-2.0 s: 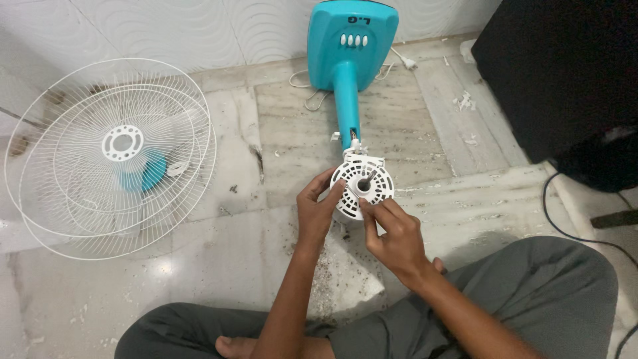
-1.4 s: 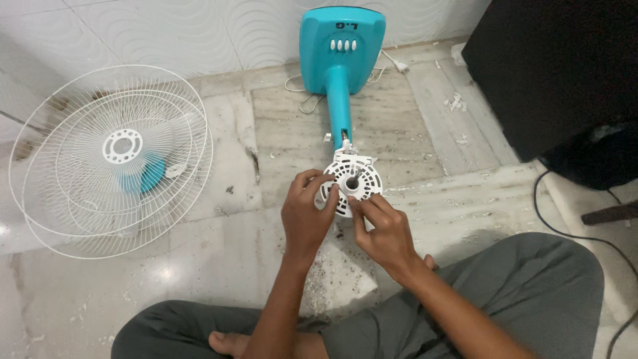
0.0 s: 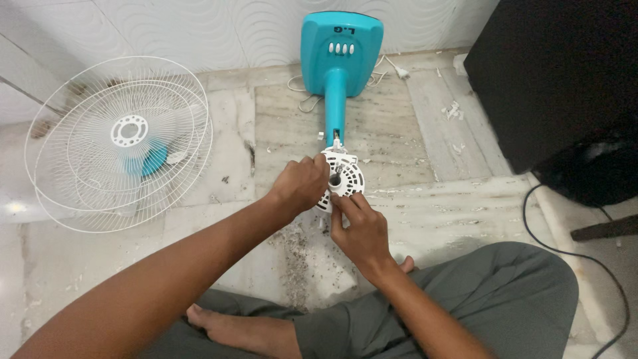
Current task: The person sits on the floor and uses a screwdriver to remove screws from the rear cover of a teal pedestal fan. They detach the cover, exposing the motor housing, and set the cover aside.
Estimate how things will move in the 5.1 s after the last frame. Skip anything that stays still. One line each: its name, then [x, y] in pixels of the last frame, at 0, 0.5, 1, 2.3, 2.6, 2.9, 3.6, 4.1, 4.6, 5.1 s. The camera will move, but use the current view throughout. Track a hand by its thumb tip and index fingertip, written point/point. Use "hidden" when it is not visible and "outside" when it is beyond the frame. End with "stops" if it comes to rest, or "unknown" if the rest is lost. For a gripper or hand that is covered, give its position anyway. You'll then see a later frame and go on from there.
teal fan body with motor: [335, 112] [333, 113] [333, 113] [333, 113] [333, 113] [333, 113] [336, 110] [357, 117] [406, 129] [406, 141]
round white slotted motor cover: [337, 182] [334, 181] [334, 180] [332, 184] [332, 184] [332, 184] [340, 186] [340, 191] [335, 183] [316, 168]
yellow-handled screwdriver: hidden hidden hidden [336, 214] [366, 191] [387, 181] [361, 145] [369, 149] [382, 189] [391, 191]
small metal screw: hidden [316, 182] hidden [216, 182] hidden hidden hidden hidden hidden hidden
left hand: [317, 180]/[312, 173] [309, 176]/[296, 168] [217, 197]/[214, 197] [217, 187]/[210, 185] [253, 192]/[252, 181] [358, 219]/[301, 163] [353, 207]/[311, 161] [345, 220]/[312, 159] [343, 217]/[306, 155] [321, 202]/[292, 145]
right hand: [336, 208]/[333, 198] [333, 206]/[331, 197] [335, 206]/[331, 196] [328, 211]/[326, 198] [360, 192]/[365, 178] [373, 179]/[376, 176] [353, 138]/[339, 145] [359, 146]/[352, 149] [387, 157]/[386, 165] [380, 179]/[385, 179]

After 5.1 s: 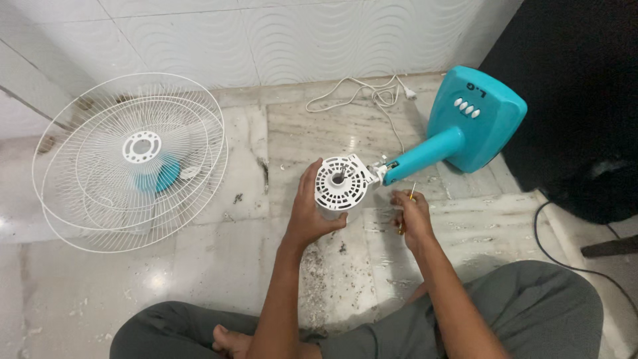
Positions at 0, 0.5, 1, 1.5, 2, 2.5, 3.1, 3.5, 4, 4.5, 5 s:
yellow-handled screwdriver: [407, 204] [382, 208] [369, 211] [363, 210] [362, 209] [361, 207] [363, 204] [360, 207] [362, 203] [363, 199] [366, 199]
left hand: [345, 215]/[319, 159] [361, 210]/[336, 172] [354, 209]/[336, 169] [353, 205]/[329, 164] [356, 204]/[314, 156] [355, 203]/[314, 156] [351, 205]/[311, 156] [351, 205]/[311, 156] [353, 208]/[312, 156] [359, 201]/[297, 163] [356, 198]/[316, 169]
right hand: [396, 192]/[401, 193] [379, 217]/[382, 207] [364, 218]/[367, 208] [362, 219]/[362, 210] [361, 216]/[359, 206] [360, 214]/[361, 204] [362, 210]/[365, 204] [359, 212]/[362, 206] [361, 208]/[365, 198] [362, 209]/[358, 203] [368, 207]/[368, 198]

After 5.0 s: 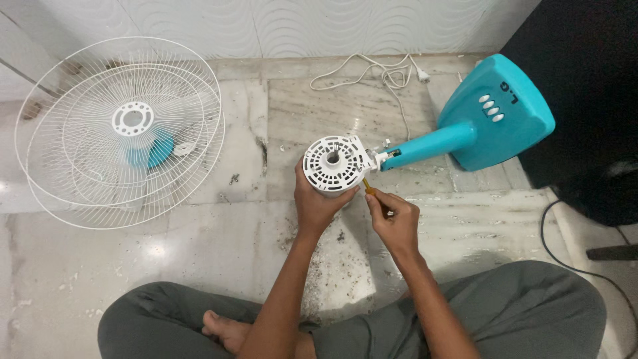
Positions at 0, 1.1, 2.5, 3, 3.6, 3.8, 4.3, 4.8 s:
teal fan body with motor: [427, 146] [426, 145] [433, 133] [435, 133] [433, 132] [433, 132] [436, 133] [437, 137]
round white slotted motor cover: [333, 163] [334, 165] [351, 159] [351, 159] [349, 156] [349, 157] [352, 158] [355, 168]
yellow-handled screwdriver: [368, 187] [365, 198] [357, 204] [358, 199] [360, 197] [360, 197] [356, 208] [412, 190]
left hand: [357, 187]/[315, 152] [357, 188]/[314, 152] [352, 201]/[320, 149] [352, 194]/[322, 151] [357, 196]/[325, 149] [356, 197]/[324, 148] [353, 200]/[322, 150] [361, 212]/[327, 153]
right hand: [369, 197]/[370, 187] [358, 203]/[361, 202] [354, 211]/[356, 200] [354, 206]/[355, 202] [358, 207]/[355, 219] [356, 207]/[354, 217] [351, 214]/[354, 211] [398, 183]/[397, 191]

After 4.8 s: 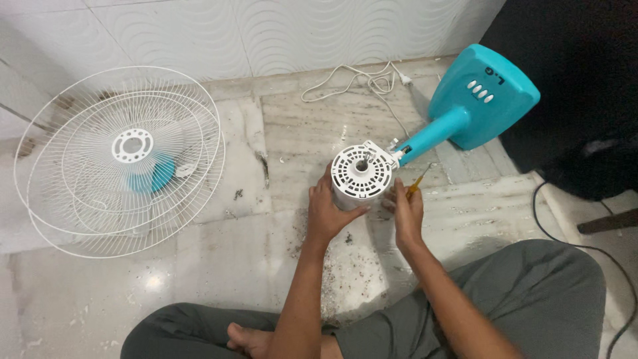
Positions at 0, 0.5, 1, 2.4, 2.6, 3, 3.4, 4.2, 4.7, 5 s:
teal fan body with motor: [434, 134] [414, 122] [338, 114] [335, 109] [334, 111] [333, 109] stops
round white slotted motor cover: [361, 171] [371, 186] [362, 185] [370, 170] [368, 171] [369, 171] [372, 170] stops
yellow-handled screwdriver: [414, 186] [417, 165] [371, 142] [373, 194] [359, 211] [355, 217] [354, 217] [355, 216] [363, 210] [360, 207]
left hand: [370, 212]/[331, 159] [375, 228]/[343, 169] [373, 220]/[333, 175] [374, 205]/[371, 189] [330, 196]/[340, 177] [343, 200]/[359, 181] [333, 209]/[338, 158] [364, 208]/[344, 165] stops
right hand: [399, 181]/[399, 190] [397, 163]/[406, 168] [360, 143]/[355, 144] [375, 203]/[379, 192] [358, 216]/[363, 207] [354, 223]/[356, 213] [354, 224]/[355, 216] [354, 223]/[356, 210] [362, 216]/[365, 203] [360, 213]/[363, 198]

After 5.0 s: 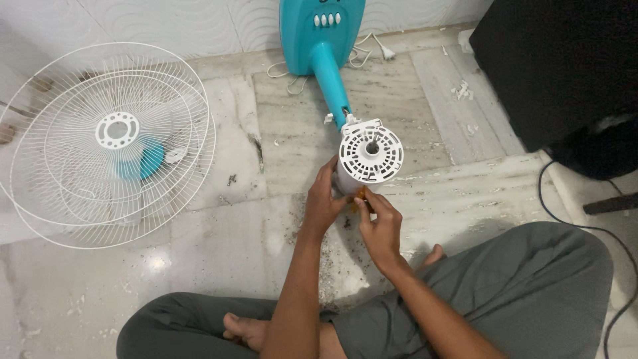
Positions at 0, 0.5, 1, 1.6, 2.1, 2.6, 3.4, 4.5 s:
round white slotted motor cover: [371, 152] [368, 152] [376, 139] [373, 139] [377, 139] [384, 141] [356, 154] [366, 156]
yellow-handled screwdriver: [359, 195] [360, 196] [357, 194] [430, 147] [420, 152] [430, 157] [397, 176] [394, 182]
left hand: [359, 195]/[339, 155] [357, 196]/[339, 156] [357, 192]/[341, 155] [342, 162]/[338, 143] [356, 158]/[346, 141] [358, 160]/[347, 146] [350, 165]/[345, 156] [362, 172]/[357, 159]
right hand: [359, 202]/[363, 186] [360, 202]/[361, 189] [358, 197]/[356, 185] [418, 148]/[413, 147] [395, 155]/[405, 131] [400, 161]/[414, 137] [370, 175]/[375, 160] [365, 172]/[378, 149]

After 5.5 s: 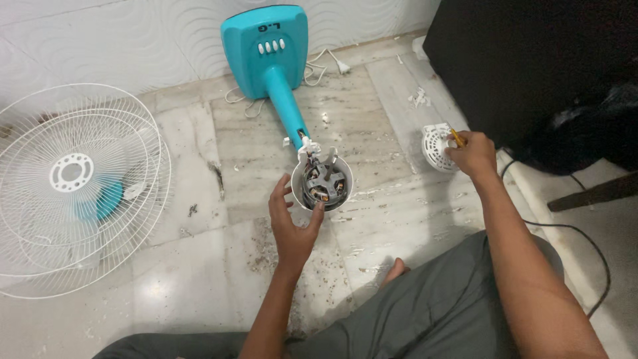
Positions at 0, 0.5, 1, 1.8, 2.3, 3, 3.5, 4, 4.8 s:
teal fan body with motor: [287, 112] [284, 110] [282, 110] [282, 111] [281, 110] [281, 109] [279, 113] [278, 116] [301, 128]
round white slotted motor cover: [439, 147] [440, 145] [444, 149] [444, 140] [403, 149] [421, 151] [443, 152] stops
yellow-handled screwdriver: [457, 137] [457, 136] [391, 162] [445, 142] [412, 143] [428, 145] [413, 180] [408, 188] [408, 188]
left hand: [320, 206]/[286, 176] [319, 205]/[289, 178] [319, 204]/[288, 178] [319, 204]/[289, 178] [319, 204]/[287, 178] [317, 204]/[288, 178] [317, 204]/[287, 177] [311, 212]/[287, 178] [283, 222]/[288, 183]
right hand: [446, 152]/[451, 138] [445, 147]/[457, 131] [399, 172]/[398, 158] [446, 150]/[448, 136] [413, 154]/[415, 139] [432, 151]/[433, 139] [407, 179]/[412, 171] [351, 163]/[344, 154] [346, 193]/[338, 193]

